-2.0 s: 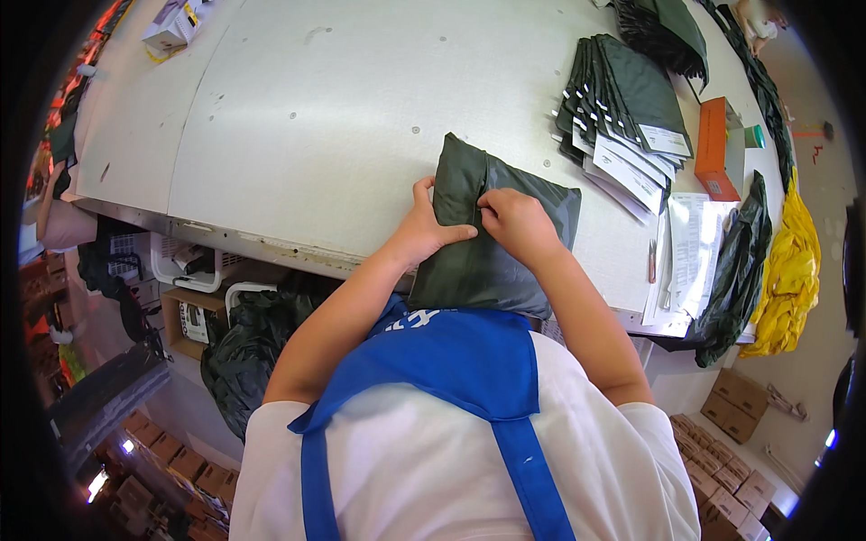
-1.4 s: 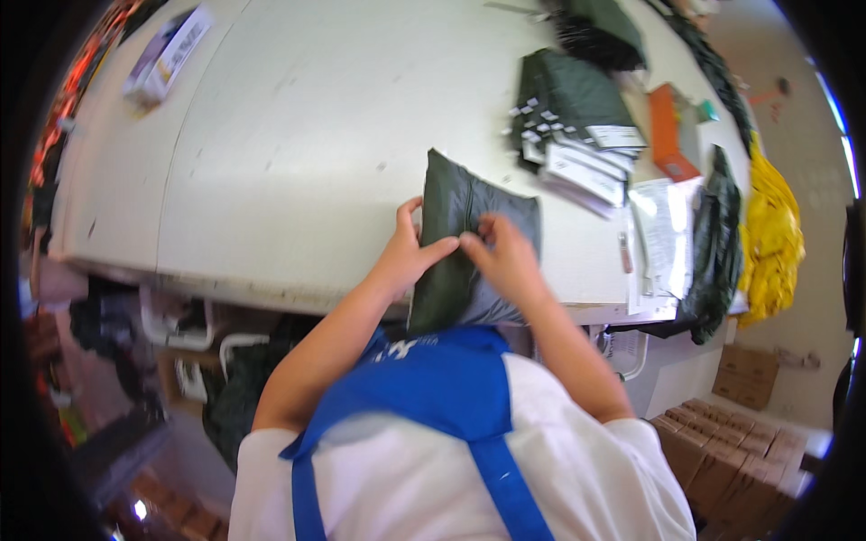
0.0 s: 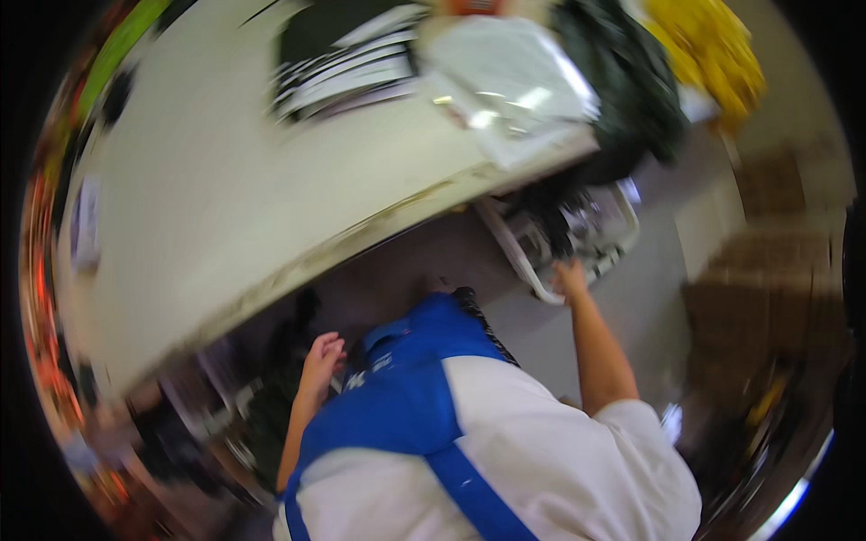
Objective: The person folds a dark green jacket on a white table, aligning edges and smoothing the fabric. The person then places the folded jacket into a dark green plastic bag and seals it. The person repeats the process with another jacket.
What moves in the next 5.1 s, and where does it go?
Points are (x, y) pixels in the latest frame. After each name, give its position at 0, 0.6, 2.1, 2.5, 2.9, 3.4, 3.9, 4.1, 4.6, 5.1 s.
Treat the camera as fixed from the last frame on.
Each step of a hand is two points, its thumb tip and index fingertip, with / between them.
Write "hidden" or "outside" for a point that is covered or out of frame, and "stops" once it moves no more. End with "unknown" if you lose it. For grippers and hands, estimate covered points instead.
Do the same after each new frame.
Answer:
dark green hooded jacket: hidden (287, 372) (63, 199) hidden (161, 137) (184, 153) (189, 155) (174, 167) (159, 187) (126, 213)
left hand: (341, 343)/(340, 332) (320, 371)/(298, 376) unknown
right hand: (554, 269)/(568, 260) (406, 297)/(406, 286) outside unknown

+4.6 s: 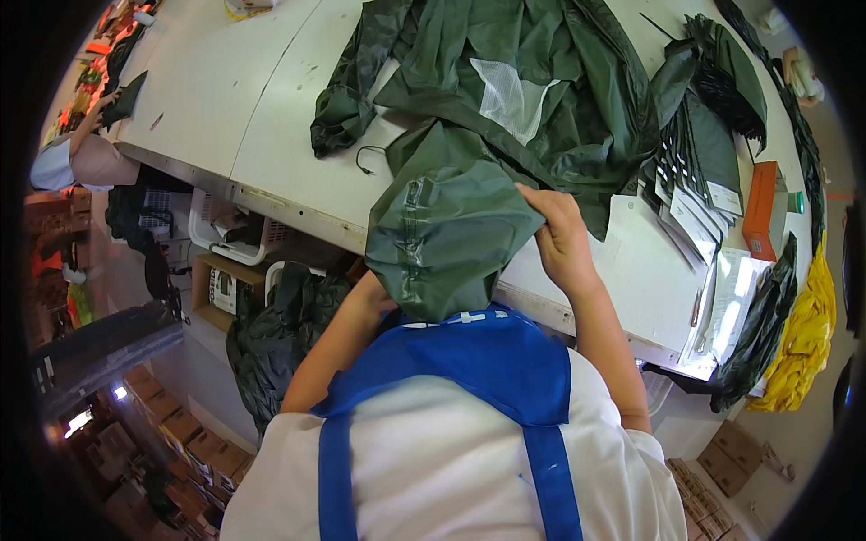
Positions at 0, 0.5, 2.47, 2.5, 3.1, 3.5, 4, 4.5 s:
dark green hooded jacket: (514, 101) (517, 115) (513, 159) (507, 158) (508, 145) (520, 154) (517, 143) (517, 142)
left hand: (402, 228)/(420, 212) (511, 220)/(514, 176) (382, 226)/(369, 208) (389, 228)/(378, 212) (488, 264)/(504, 238) (476, 270)/(512, 230) (486, 205)/(504, 156) (483, 273)/(510, 244)
right hand: (534, 225)/(520, 195) (534, 212)/(520, 167) (481, 298)/(480, 272) (487, 275)/(491, 246) (543, 169)/(541, 164) (553, 292)/(567, 280) (485, 284)/(488, 252) (502, 305)/(485, 284)

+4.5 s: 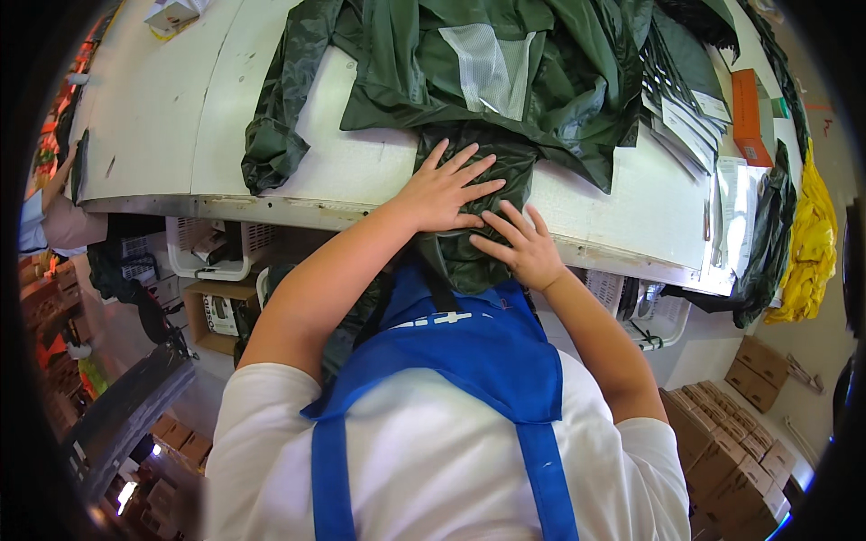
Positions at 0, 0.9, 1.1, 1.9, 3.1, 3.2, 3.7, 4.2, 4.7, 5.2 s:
dark green hooded jacket: (484, 74) (489, 47) (491, 46) (496, 41) (484, 38) (485, 44) (479, 50) (478, 62) (477, 58) (480, 54)
left hand: (480, 222)/(502, 183) (459, 181)/(455, 171) (474, 175)/(469, 164) (483, 151)/(486, 134) (443, 132)/(442, 125) (438, 141)/(438, 135) (466, 148)/(468, 133) (512, 176)/(516, 169) (531, 179)/(521, 173) (512, 148)/(505, 149)
right hand: (509, 252)/(485, 231) (494, 210)/(492, 182) (495, 199)/(493, 177) (515, 159)/(526, 150) (520, 139)/(523, 129) (524, 149)/(518, 139) (517, 155)/(513, 150) (548, 191)/(547, 156) (545, 179)/(547, 156) (548, 181)/(560, 174)

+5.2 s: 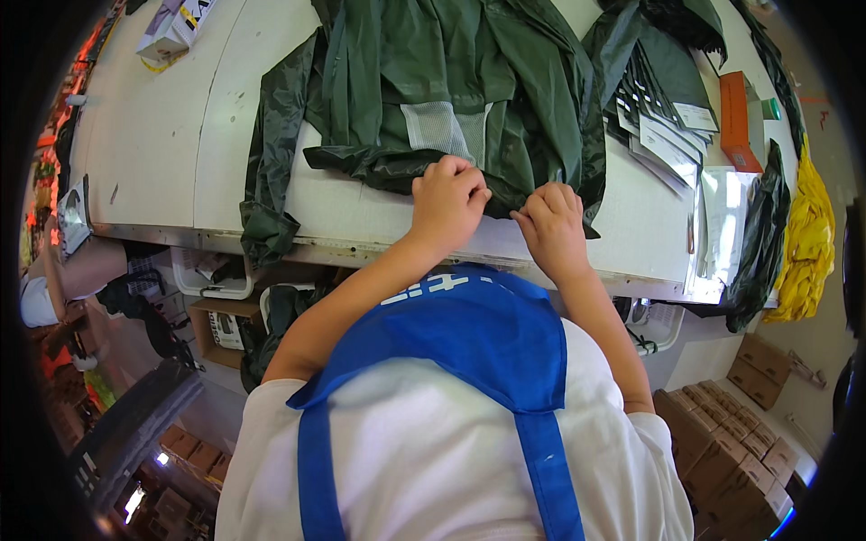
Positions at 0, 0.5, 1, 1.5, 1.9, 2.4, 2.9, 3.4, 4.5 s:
dark green hooded jacket: (449, 97) (448, 97) (442, 96) (462, 91) (454, 106) (449, 105) (445, 96) (428, 104) (445, 90)
small metal thread snips: (690, 237) (690, 237) (690, 237) (690, 237) (690, 237) (698, 194) (481, 152) (475, 175) (458, 203)
left hand: (483, 189)/(476, 191) (424, 184)/(418, 185) (435, 183)/(432, 178) (399, 161)/(393, 163) (281, 182)/(251, 162) (282, 157)/(291, 157) (373, 185)/(357, 162) (399, 222)/(390, 197) (319, 160)/(319, 127)
right hand: (518, 219)/(528, 211) (520, 228)/(529, 219) (470, 200)/(476, 197) (470, 210)/(479, 204) (638, 189)/(646, 178) (677, 205)/(680, 197) (451, 196)/(452, 158) (469, 184)/(473, 150) (428, 198)/(434, 174)

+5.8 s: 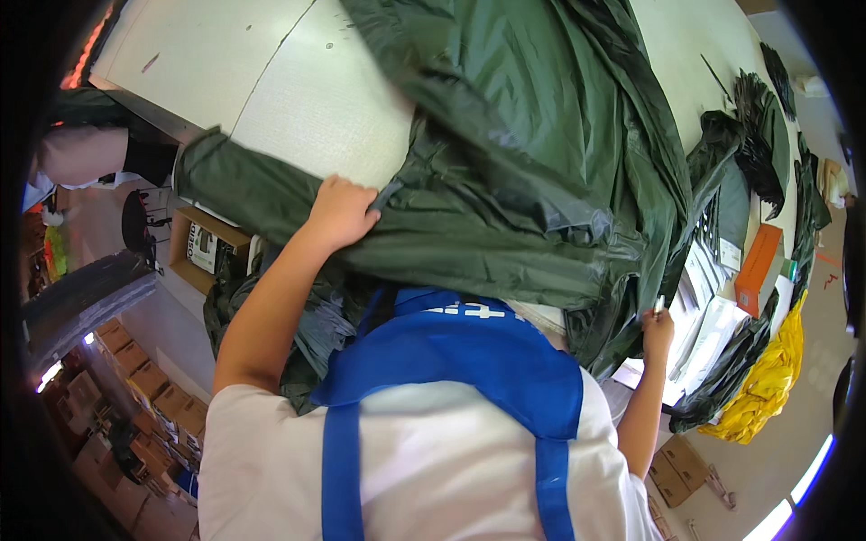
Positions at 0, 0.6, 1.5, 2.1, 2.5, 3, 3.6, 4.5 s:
dark green hooded jacket: (521, 162) (518, 152) (508, 132) (523, 126) (516, 122) (501, 122) (499, 143) (507, 141)
small metal thread snips: (659, 307) (597, 102) (558, 104) (580, 191) (562, 171) (663, 147) (595, 134) (661, 179)
left hand: (376, 213)/(368, 198) (390, 184)/(384, 171) (428, 109)/(434, 100) (389, 159)/(393, 148) (379, 172)/(397, 160) (509, 133)/(509, 95) (426, 128)/(459, 118) (396, 122)/(409, 111)
right hand: (655, 301)/(658, 308) (572, 107)/(574, 120) (556, 121)/(553, 106) (565, 184)/(572, 179) (544, 163)/(544, 137) (655, 168)/(659, 160) (597, 158)/(576, 120) (641, 181)/(639, 168)

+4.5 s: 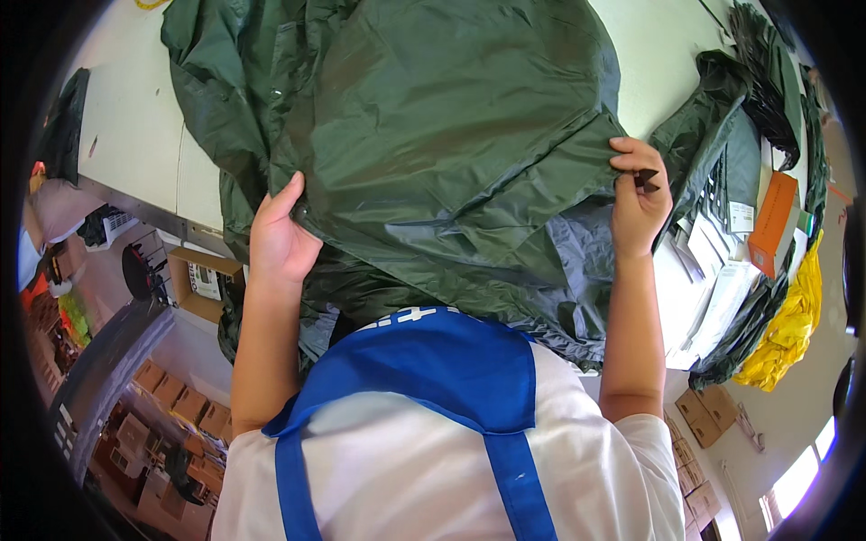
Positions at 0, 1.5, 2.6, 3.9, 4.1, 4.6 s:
dark green hooded jacket: (426, 162) (454, 116) (426, 215) (355, 200) (364, 206) (366, 206)
small metal thread snips: (644, 181) (537, 297) (609, 364) (579, 339) (572, 341) (571, 334)
left hand: (297, 175)/(314, 150) (575, 192)/(593, 147) (545, 293)/(546, 306) (512, 291)/(530, 291) (514, 297)/(532, 297) (517, 304)/(536, 303)
right hand: (621, 169)/(616, 156) (551, 298)/(533, 277) (555, 335)/(596, 320) (562, 356)/(600, 337) (563, 355)/(595, 336) (554, 345)/(585, 328)

